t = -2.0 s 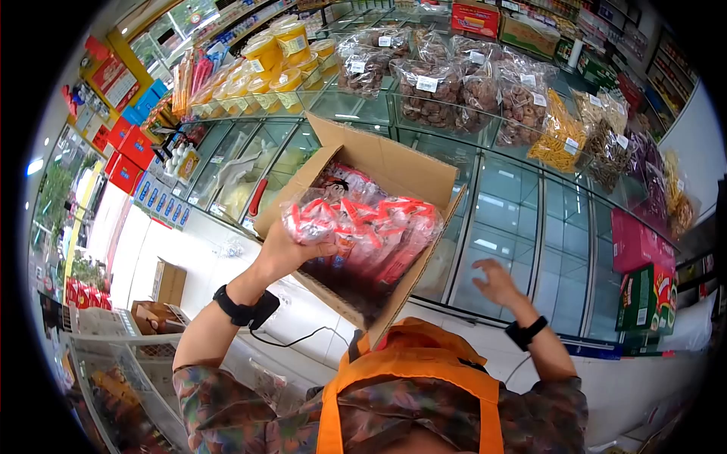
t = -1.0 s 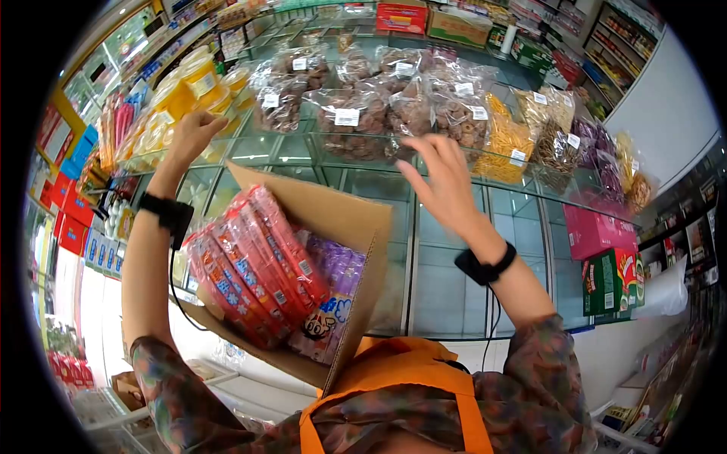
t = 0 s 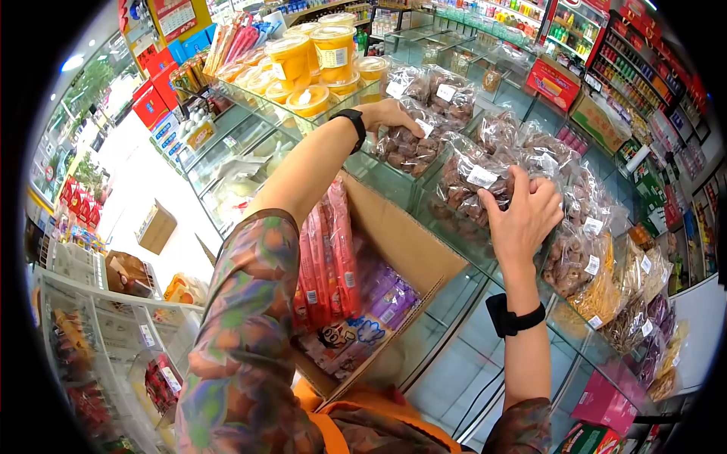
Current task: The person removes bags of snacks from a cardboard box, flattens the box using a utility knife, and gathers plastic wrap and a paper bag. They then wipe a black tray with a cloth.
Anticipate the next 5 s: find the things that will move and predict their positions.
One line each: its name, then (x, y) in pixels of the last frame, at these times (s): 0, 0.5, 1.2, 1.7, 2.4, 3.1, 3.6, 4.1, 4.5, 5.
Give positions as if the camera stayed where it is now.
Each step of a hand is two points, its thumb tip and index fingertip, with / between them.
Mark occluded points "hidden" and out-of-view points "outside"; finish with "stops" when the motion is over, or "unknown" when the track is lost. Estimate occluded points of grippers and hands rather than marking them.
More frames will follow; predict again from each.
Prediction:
small clear bag of brown dried fruit: (409, 141) (410, 121) (402, 110) (413, 152) (381, 173) (412, 149) (412, 147) (422, 134) stops
left hand: (422, 134)/(405, 130) (415, 113)/(393, 86) (400, 100)/(389, 84) (410, 154)/(409, 120) (299, 197)/(305, 186) (394, 155)/(422, 123) (401, 167)/(423, 128) (415, 144)/(436, 115) (413, 132)/(447, 103) (347, 158)/(358, 151)
right hand: (489, 193)/(516, 170) (486, 195)/(514, 170) (488, 193)/(515, 170) (487, 195)/(512, 169) (484, 195)/(511, 176) (458, 261)/(478, 223) (459, 261)/(478, 224) (458, 262)/(478, 224) (460, 262)/(480, 223) (460, 261)/(475, 219)

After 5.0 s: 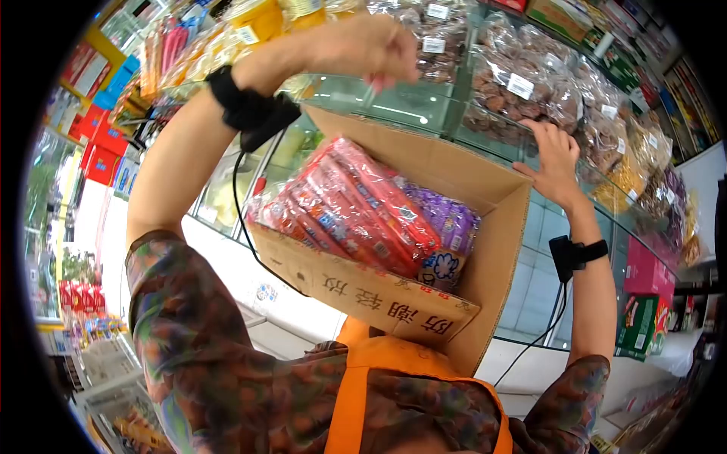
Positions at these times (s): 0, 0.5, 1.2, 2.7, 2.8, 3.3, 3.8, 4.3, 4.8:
red ice pop pack: (346, 210) (352, 210) (420, 248) (584, 301) (575, 304) (644, 320) (623, 317) (534, 285) (512, 304)
left hand: (403, 85)/(405, 77) (335, 189)/(340, 143) (402, 272)/(411, 228) (598, 310)/(647, 251) (582, 320)/(632, 266) (670, 278)/(678, 243) (664, 309)/(672, 306) (594, 261)/(600, 255) (490, 252)/(486, 240)
right hand: (519, 164)/(524, 121) (529, 137)/(535, 95) (420, 286)/(421, 202) (521, 319)/(521, 317) (530, 304)/(529, 300) (555, 272)/(554, 253) (608, 321)/(616, 302) (542, 290)/(556, 273) (529, 307)/(523, 289)

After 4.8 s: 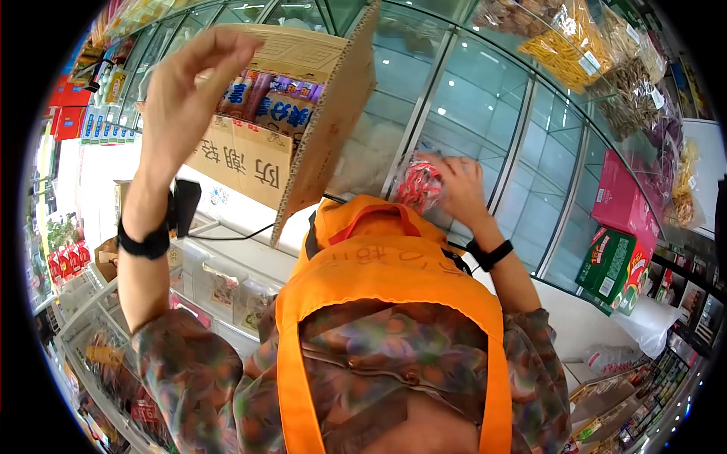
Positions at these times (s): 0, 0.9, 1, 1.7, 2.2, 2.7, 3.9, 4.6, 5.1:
open cardboard box: (278, 119) (248, 132) (244, 141) (277, 119) stops
red ice pop pack: (418, 184) (457, 159) (452, 158) (471, 164) stops
pink ice pop pack: (241, 95) (241, 95) (241, 95) (241, 95) (234, 114) (227, 95) (143, 62) (541, 200) (443, 194)
left hand: (241, 55)/(253, 48) (211, 197)/(193, 207) (206, 228)/(198, 227) (200, 165)/(231, 149) (218, 126)/(228, 102) (178, 85)/(174, 72) (96, 65)/(114, 46) (554, 194)/(554, 136) (479, 186)/(483, 158)
right hand: (442, 190)/(429, 164) (455, 160)/(429, 144) (452, 166)/(428, 147) (316, 212)/(315, 181) (220, 117)/(235, 112) (238, 74)/(262, 83) unknown

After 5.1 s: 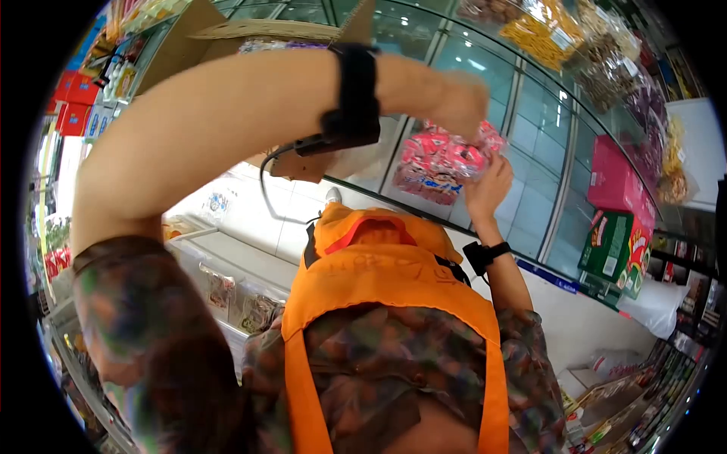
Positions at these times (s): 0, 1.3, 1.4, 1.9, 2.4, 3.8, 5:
open cardboard box: (261, 57) (213, 98) (213, 98) (229, 87) (252, 82) stops
purple ice pop pack: (287, 97) (287, 97) (283, 94) (246, 72) (355, 4) (428, 184) (435, 183)
yellow ice pop pack: (250, 90) (250, 90) (250, 90) (250, 90) (250, 90) (250, 90) (271, 83)
left hand: (468, 135)/(470, 115) (161, 162)/(170, 145) (160, 164)/(170, 147) (155, 154)/(171, 118) (163, 36)/outside (216, 41)/(213, 38) (292, 45)/(284, 45)
right hand: (471, 178)/(490, 150) (272, 139)/(241, 125) (276, 140)/(257, 126) (234, 80)/(221, 85) unknown

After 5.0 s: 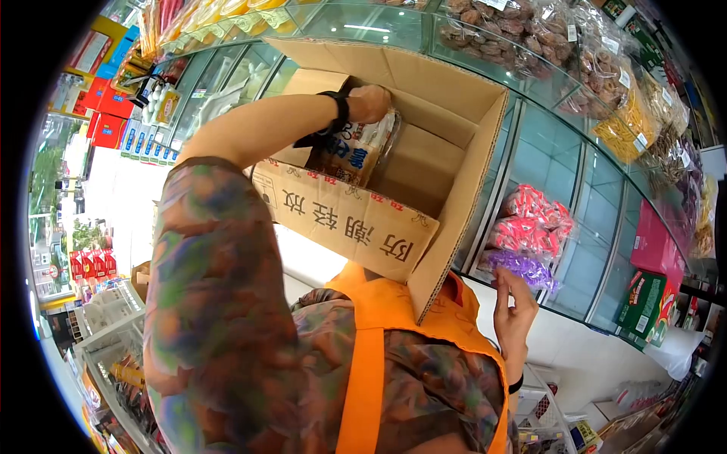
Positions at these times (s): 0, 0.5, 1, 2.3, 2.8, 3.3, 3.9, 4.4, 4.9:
yellow ice pop pack: (358, 148) (334, 153) (557, 206) (490, 281) (544, 309) (611, 300) (622, 272) (600, 253) (600, 255)
left hand: (384, 109)/(373, 106) (307, 71)/(306, 81) outside (492, 416)/(440, 373) (556, 384)/(538, 361) (617, 356)/(611, 337) (612, 281)/(616, 261) (586, 247)/(598, 232) (541, 255)/(551, 244)
right hand: (503, 282)/(500, 270) (383, 258)/(412, 159) unknown

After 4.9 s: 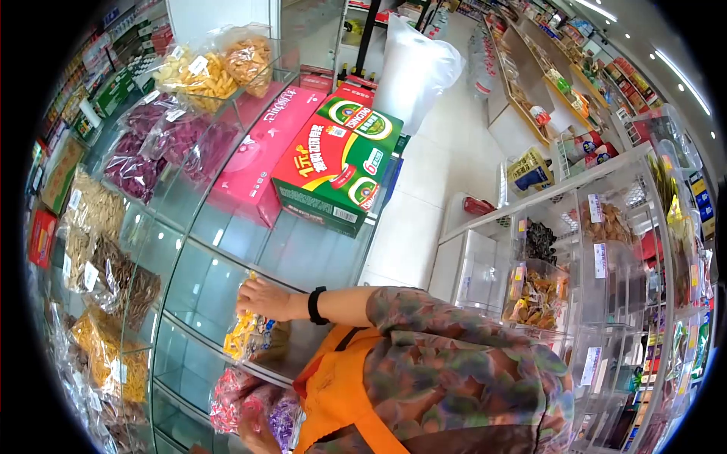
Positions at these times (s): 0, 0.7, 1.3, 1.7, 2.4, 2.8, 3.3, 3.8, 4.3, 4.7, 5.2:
pink ice pop pack: (259, 406) (256, 425) (265, 430) (244, 452) (274, 359) (281, 361) (291, 347) (284, 342) (286, 347) (267, 338) (267, 338)
yellow ice pop pack: (252, 329) (239, 343) stops
left hand: (263, 418)/(250, 410) (284, 451)/(259, 448) (273, 443)/(266, 447) outside (243, 385)/(248, 385) (271, 400)/(269, 397) (299, 438)/(301, 435) (297, 439)/(297, 435) outside outside outside
right hand: (252, 310)/(246, 311) (278, 423)/(238, 400) (273, 423)/(262, 407) (248, 438)/(246, 429) (253, 331)/(249, 320) (266, 358)/(233, 343) (282, 358)/(262, 354) (267, 334)/(253, 327) (276, 348)/(240, 353) outside outside

